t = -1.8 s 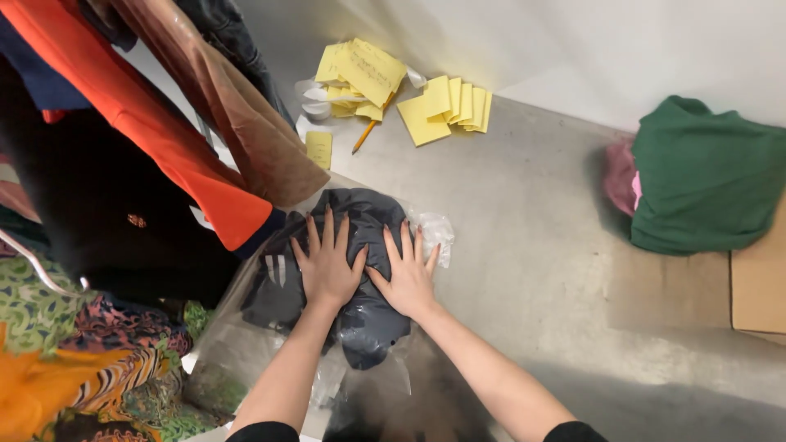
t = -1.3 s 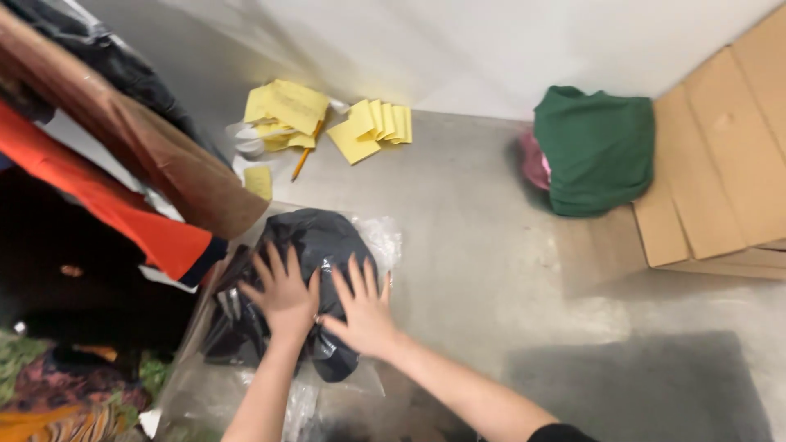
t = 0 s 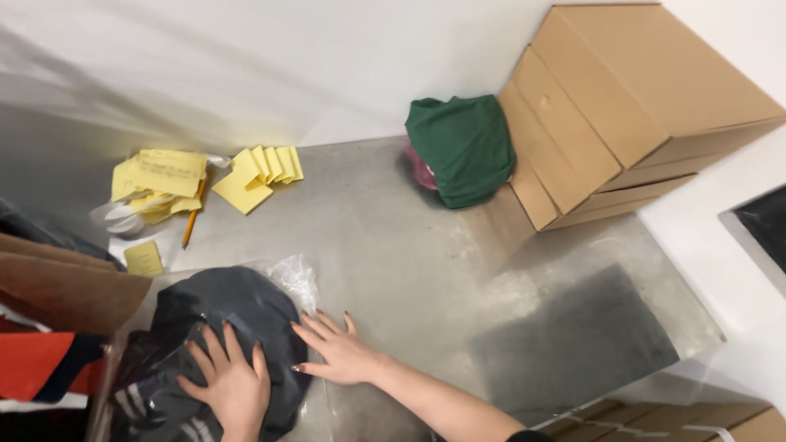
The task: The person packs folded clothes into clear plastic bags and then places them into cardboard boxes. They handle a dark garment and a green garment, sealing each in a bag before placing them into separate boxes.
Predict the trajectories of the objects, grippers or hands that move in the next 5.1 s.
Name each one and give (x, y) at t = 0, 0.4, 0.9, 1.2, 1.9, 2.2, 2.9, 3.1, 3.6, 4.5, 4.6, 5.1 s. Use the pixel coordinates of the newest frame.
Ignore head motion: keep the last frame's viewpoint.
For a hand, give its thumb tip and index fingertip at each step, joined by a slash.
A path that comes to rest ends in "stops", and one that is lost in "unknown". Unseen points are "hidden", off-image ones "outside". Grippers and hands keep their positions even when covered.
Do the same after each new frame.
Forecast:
dark garment in clear plastic bag: (215, 356) (247, 366) stops
flat cardboard box with hinged lid: (657, 76) (657, 76) (657, 76) (657, 76) (643, 81) (639, 81) (635, 89) (626, 96) (647, 111) (495, 215) (466, 259) (444, 298)
left hand: (256, 348)/(224, 329) (336, 330)/(306, 300) (473, 272)/(446, 255) (611, 210)/(569, 200) (718, 125)/(638, 122) (704, 121)/(633, 117) (692, 124)/(631, 120) (693, 124)/(626, 123) (704, 138)/(627, 133) (462, 317)/(405, 308) (388, 331)/(332, 339) (389, 375)/(366, 381)
right hand: (296, 367)/(292, 324) (386, 327)/(388, 292) (604, 253)/(610, 235) (731, 199)/(747, 187) outside (785, 113)/(777, 136) outside/(783, 137) outside/(778, 141) outside (637, 247)/(638, 217) (588, 259)/(583, 240) (532, 256)/(520, 256)

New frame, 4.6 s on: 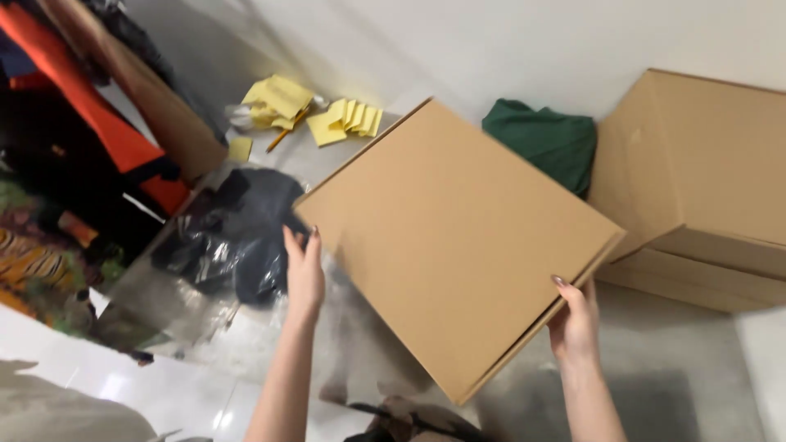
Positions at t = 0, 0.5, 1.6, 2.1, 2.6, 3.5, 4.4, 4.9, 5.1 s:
flat cardboard box with hinged lid: (454, 246) (429, 282) (426, 232) (429, 240) (427, 235) (426, 207) (456, 204) stops
left hand: (314, 232)/(284, 228) (322, 289)/(309, 290) (343, 269)/(321, 261) (333, 260)/(325, 259) (331, 249)/(319, 254) (326, 101)/(312, 98) (380, 119)/(360, 94) (211, 273)/(190, 274) (215, 283)/(205, 294)
right hand: (557, 284)/(565, 265) (523, 274)/(516, 273) (491, 282)/(514, 285) (494, 282)/(510, 295) (501, 278)/(503, 289) (605, 193)/(632, 156) (504, 151)/(547, 123) (295, 171)/(298, 149) (270, 179)/(292, 164)

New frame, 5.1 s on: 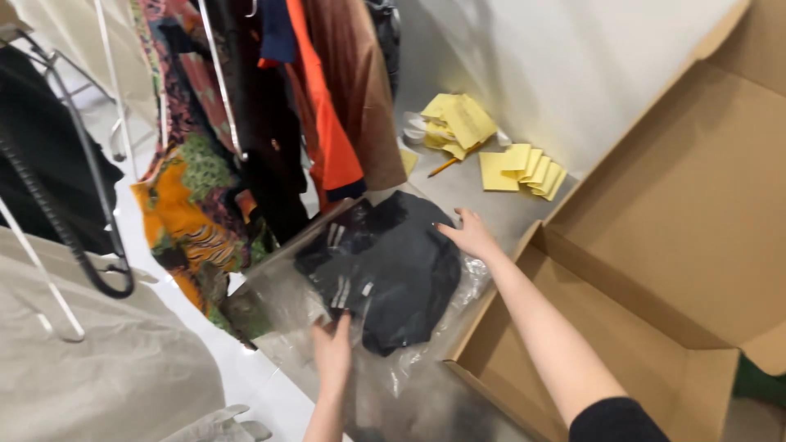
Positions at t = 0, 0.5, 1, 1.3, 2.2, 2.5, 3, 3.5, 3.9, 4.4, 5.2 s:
dark garment in clear plastic bag: (383, 270) (383, 272) (442, 318) (623, 368) (608, 364) (601, 369) (693, 415) (693, 415) (693, 415) hidden hidden
flat cardboard box with hinged lid: (620, 322) (620, 322) (620, 322) (620, 322) (620, 322) (620, 322) (620, 322) (615, 294) (628, 324) (622, 399) (576, 384)
left hand: (345, 315)/(327, 315) (344, 295)/(342, 306) (352, 328)/(351, 324) (550, 326)/(532, 316) (581, 352)/(584, 313) (573, 353)/(574, 314) (609, 289)/(593, 225) (571, 185)/(553, 193) (550, 237)/(550, 237) (515, 400)/(482, 323) (441, 430)/(484, 386)
right hand: (436, 224)/(457, 209) (430, 225)/(447, 229) (529, 283)/(564, 302) (711, 403)/(734, 437) (620, 375)/(651, 362) (613, 377)/(641, 364) outside outside outside/(762, 403) outside outside

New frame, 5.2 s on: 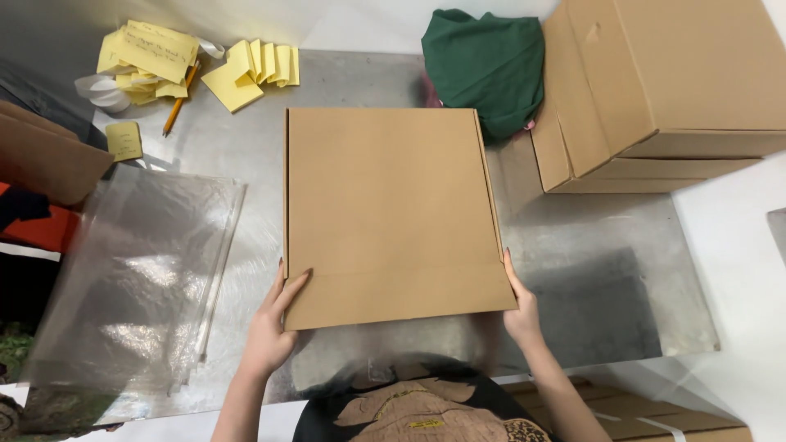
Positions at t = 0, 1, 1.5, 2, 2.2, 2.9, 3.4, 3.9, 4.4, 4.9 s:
flat cardboard box with hinged lid: (393, 215) (411, 155) (426, 107) (413, 124) (392, 174) (377, 206) (378, 209) (380, 206) (385, 228) (418, 268)
left hand: (298, 332)/(306, 274) (210, 122)/(230, 154) (214, 72)/(211, 49) (274, 160)/(202, 82) (259, 230)/(207, 175) (329, 275)/(300, 239) (342, 198)/(314, 169) (297, 259)/(262, 249) (294, 279)/(294, 271) (314, 315)/(311, 302)
right hand: (501, 291)/(508, 251) (586, 119)/(571, 103) (619, 84)/(574, 62) (528, 156)/(582, 89) (536, 223)/(577, 165) (429, 270)/(454, 231) (407, 198)/(424, 167) (460, 241)/(492, 218) (475, 263)/(472, 248) (525, 301)/(517, 288)

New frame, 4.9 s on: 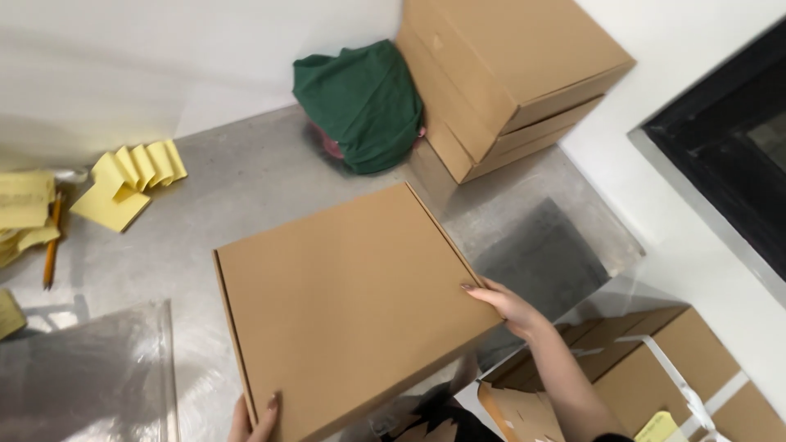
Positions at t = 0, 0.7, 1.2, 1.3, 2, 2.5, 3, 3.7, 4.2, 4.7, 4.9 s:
flat cardboard box with hinged lid: (354, 309) (601, 261) (678, 225) (688, 219) (647, 216) (607, 235) (382, 285) stops
left hand: (278, 398)/(272, 385) (474, 315)/(450, 300) (542, 290)/(499, 275) (548, 284)/(511, 269) (557, 272)/(506, 264) (450, 293)/(435, 286) (242, 380)/(223, 370) (164, 402)/(131, 403) (169, 402)/(129, 404) (161, 412)/(132, 404) (174, 401)/(130, 404)
right hand: (467, 289)/(458, 278) (627, 270)/(614, 272) (595, 261)/(636, 250) (574, 265)/(608, 253) (575, 249)/(604, 238) (518, 272)/(540, 248) (314, 345)/(315, 302) (226, 365)/(219, 322) stops

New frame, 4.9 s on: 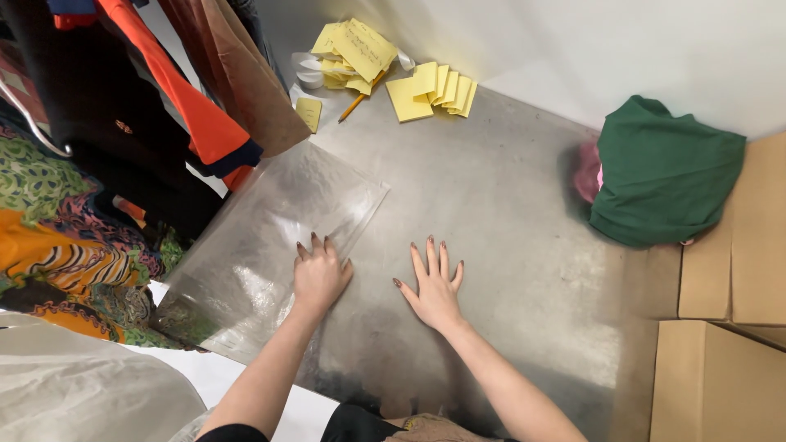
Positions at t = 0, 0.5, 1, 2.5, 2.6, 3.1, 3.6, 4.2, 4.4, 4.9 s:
empty clear plastic bag: (273, 248) (272, 248) (274, 248) (274, 245) (299, 253) (364, 260) stops
left hand: (345, 264)/(326, 240) (335, 259)/(326, 242) (338, 260)/(327, 243) (321, 237)/(320, 244) (350, 245)/(350, 251) (415, 305)/(411, 302) (412, 296)/(406, 301) (417, 293)/(414, 298) (423, 297)/(412, 288) (424, 298)/(410, 285)

